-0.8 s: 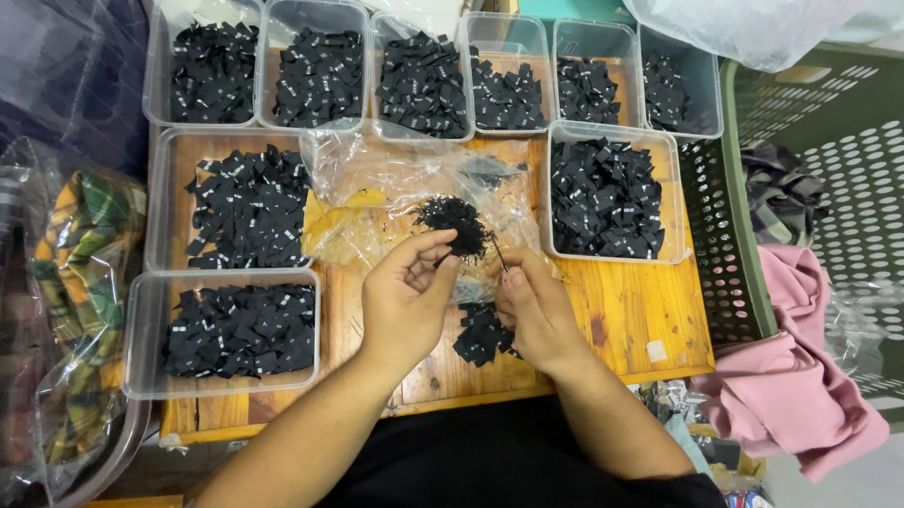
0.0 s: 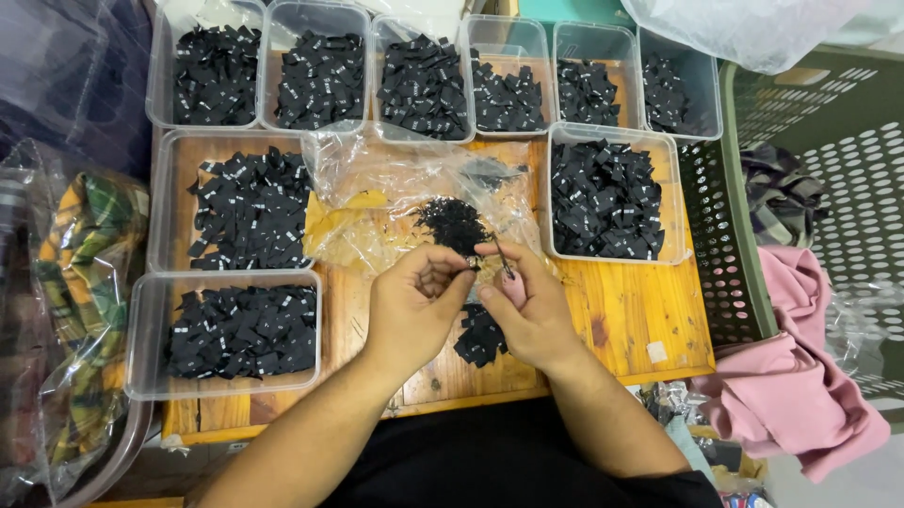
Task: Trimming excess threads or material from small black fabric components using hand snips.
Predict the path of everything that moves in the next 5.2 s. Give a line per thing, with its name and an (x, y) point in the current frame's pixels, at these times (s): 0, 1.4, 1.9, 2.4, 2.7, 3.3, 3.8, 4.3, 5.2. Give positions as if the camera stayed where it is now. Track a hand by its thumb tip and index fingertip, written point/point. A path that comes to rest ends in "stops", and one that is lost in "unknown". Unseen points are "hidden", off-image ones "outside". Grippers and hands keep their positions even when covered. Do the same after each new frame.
pink-handled thread snips: (508, 274) (521, 272) (530, 266) (494, 281) (485, 280) stops
left hand: (470, 275)/(466, 261) (473, 283)/(461, 241) (488, 293)/(486, 257) (457, 267)/(463, 254) (459, 272)/(466, 265) (464, 272)/(469, 269) stops
right hand: (483, 286)/(482, 247) (492, 279)/(482, 263) (498, 273)/(492, 273) (505, 286)/(483, 298) (489, 293)/(482, 292) (489, 290)/(482, 294) (500, 283)/(486, 297) (491, 290)/(486, 297) (489, 288)/(487, 296)

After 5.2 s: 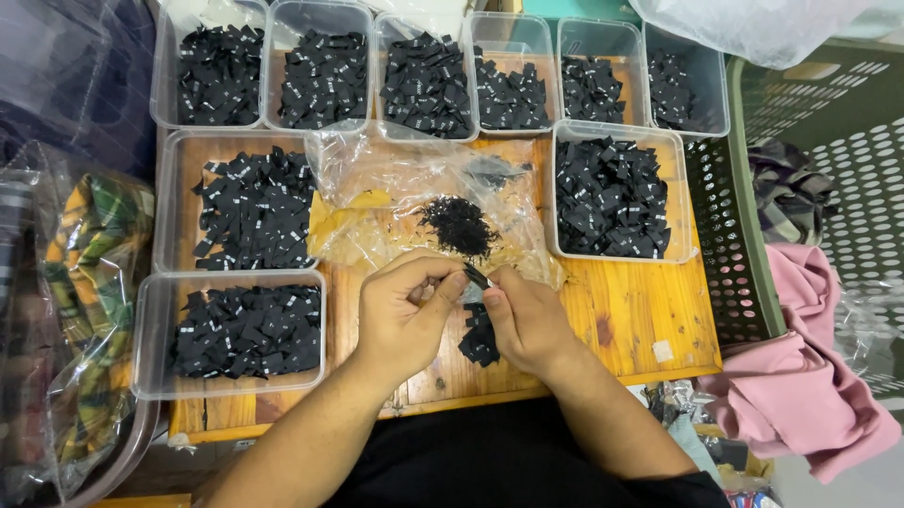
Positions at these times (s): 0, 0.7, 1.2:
pink-handled thread snips: (484, 284) (505, 271) (530, 280)
left hand: (463, 271)/(469, 274) (438, 259)/(465, 262) (469, 279)/(476, 260)
right hand: (491, 289)/(489, 296) (512, 283)/(499, 289) (497, 287)/(502, 275)

